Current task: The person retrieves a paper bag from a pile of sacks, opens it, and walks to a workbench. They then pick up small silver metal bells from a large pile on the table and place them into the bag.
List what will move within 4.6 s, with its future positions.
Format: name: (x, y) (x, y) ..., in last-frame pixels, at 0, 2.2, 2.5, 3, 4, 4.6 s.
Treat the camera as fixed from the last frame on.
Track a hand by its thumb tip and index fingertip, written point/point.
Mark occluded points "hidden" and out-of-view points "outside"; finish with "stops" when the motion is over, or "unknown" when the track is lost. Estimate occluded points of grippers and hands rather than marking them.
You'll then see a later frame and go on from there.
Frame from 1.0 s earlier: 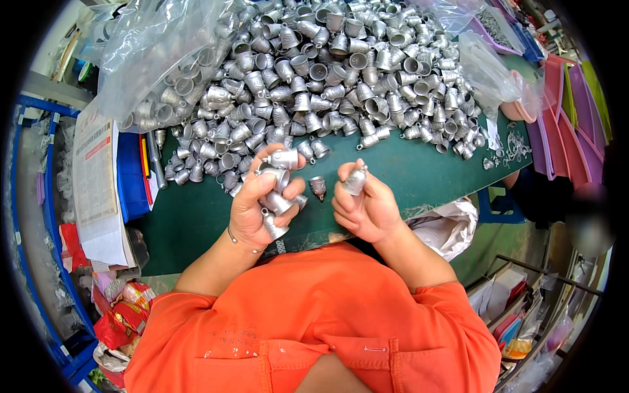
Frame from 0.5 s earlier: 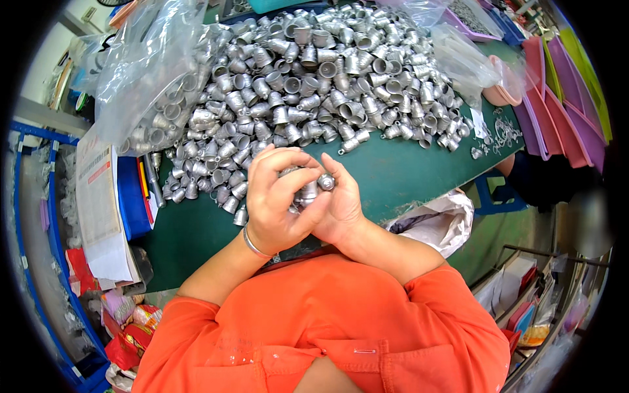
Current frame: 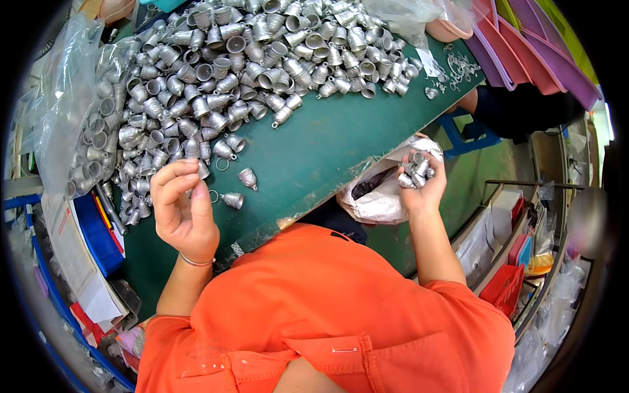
small silver bell: (248, 179) (237, 190) (245, 179) (226, 193) (228, 210) hidden
small silver bell: (233, 200) (172, 212) (198, 215) (212, 209) (220, 198) hidden
small silver bell: hidden (213, 155) (213, 155) (213, 155) (244, 173) (206, 200)
small silver bell: hidden (195, 159) (195, 159) (195, 159) (195, 159) (220, 156)
left hand: (197, 185)/(194, 175) (179, 203)/(176, 201) (216, 204)/(201, 198) (238, 207)/(220, 192) (244, 206)/(227, 183) (190, 196)/(200, 189)
right hand: (433, 155)/(425, 151) (237, 198)/(231, 186) (244, 158)/(232, 165) (251, 157)/(227, 153) (248, 156)/(244, 174) (233, 155)/(236, 139)

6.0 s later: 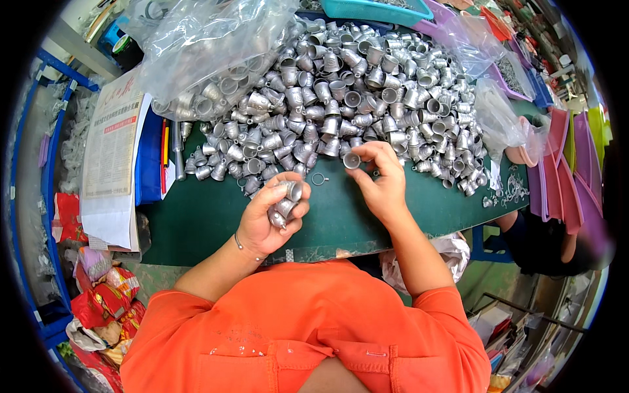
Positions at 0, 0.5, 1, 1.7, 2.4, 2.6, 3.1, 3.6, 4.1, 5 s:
small silver bell: (352, 161) (357, 181) (303, 194) (296, 193) hidden hidden hidden hidden hidden hidden
small silver bell: hidden hidden (354, 163) (352, 198) (340, 209) (338, 211) (335, 195) (342, 201) (349, 199) hidden
handful of silver bells: (281, 210) (297, 207) (293, 217) (290, 211) (310, 210) (310, 208) (307, 201) (303, 200) (301, 199) (158, 31)
left hand: (280, 187)/(294, 177) (303, 196)/(302, 180) (292, 191)/(305, 185) (280, 180)/(294, 178) (333, 218)/(334, 202) (336, 218)/(334, 203) (334, 207)/(323, 191) (328, 201)/(321, 191) (322, 199)/(316, 191) (185, 26)/(172, 21)
right hand: (352, 170)/(357, 153) (370, 176)/(351, 169) (349, 173)/(356, 164) (366, 195)/(354, 182) (351, 193)/(339, 204) (346, 195)/(346, 198) (345, 198)/(337, 183) (335, 213)/(337, 189) (353, 207)/(345, 180) (401, 149)/(402, 133)

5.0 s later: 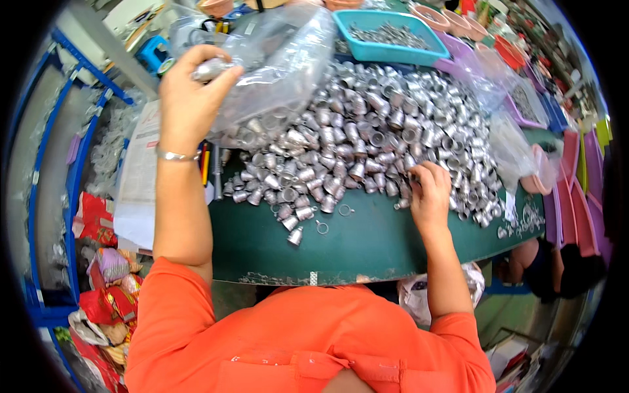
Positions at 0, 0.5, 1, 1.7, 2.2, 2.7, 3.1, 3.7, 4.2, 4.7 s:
handful of silver bells: (211, 70) (327, 224) (336, 232) (395, 244) hidden hidden hidden hidden hidden hidden
small silver bell: (415, 178) (394, 207) (377, 223) (402, 231) hidden hidden hidden hidden hidden hidden
small silver bell: hidden hidden hidden hidden hidden (304, 213) (309, 228) (304, 239) (299, 250) (299, 250)
small silver bell: hidden hidden hidden hidden hidden (326, 203) (337, 216) (351, 241) (297, 208) (309, 231)
small silver bell: hidden hidden hidden hidden hidden hidden hidden hidden (333, 212) (350, 223)
left hand: (235, 69)/(223, 63) (346, 233)/(343, 221) (356, 237)/(353, 225) (376, 256)/(384, 228) (341, 219)/(345, 205) (305, 230)/(300, 208) (320, 236)/(319, 221) (342, 248)/(343, 233) (283, 203)/(293, 198) (336, 239)/(334, 217)
right hand: (418, 183)/(417, 169) (386, 216)/(412, 183) (389, 212)/(372, 215) (415, 226)/(398, 223) (457, 279)/(457, 277) (355, 221)/(345, 210) (343, 227)/(342, 208) (359, 226)/(343, 240) (340, 213)/(332, 202) (361, 211)/(344, 218)

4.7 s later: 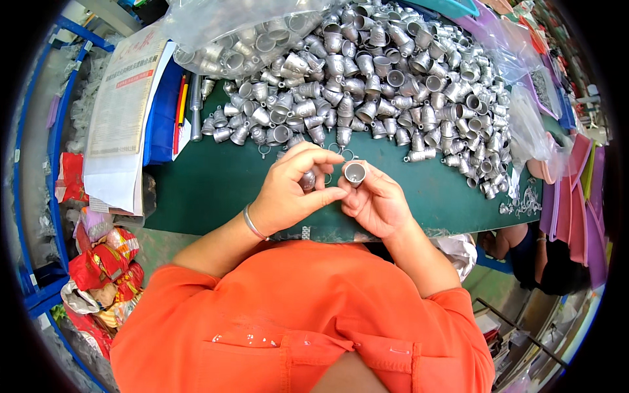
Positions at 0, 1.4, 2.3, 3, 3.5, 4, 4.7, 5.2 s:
small silver bell: (355, 173) (299, 180) hidden hidden hidden hidden hidden hidden
small silver bell: hidden (353, 165) (282, 156) (299, 188) hidden hidden hidden hidden
small silver bell: hidden hidden (330, 170) (344, 177) (261, 155) (267, 172) hidden hidden
small silver bell: hidden hidden (309, 175) (314, 174) (317, 173) (347, 168) (245, 141) (259, 140)
handful of silver bells: hidden hidden (271, 178) (311, 184) (256, 172) (279, 167) (245, 174) (259, 173)
small silver bell: hidden hidden hidden hidden hidden hidden (281, 156) (315, 167)
left hand: (339, 191)/(339, 164) (331, 188)/(331, 156) (266, 142)/(283, 151) (332, 195)/(333, 167) (242, 134)/(263, 133) (299, 174)/(295, 164) (227, 129)/(250, 139) (245, 134)/(265, 135)
right hand: (369, 160)/(348, 166) (370, 162)/(344, 159) (332, 183)/(333, 161) (359, 164)/(343, 174) (321, 182)/(322, 165) (361, 165)/(342, 152) (298, 180)/(286, 163) (318, 176)/(324, 152)

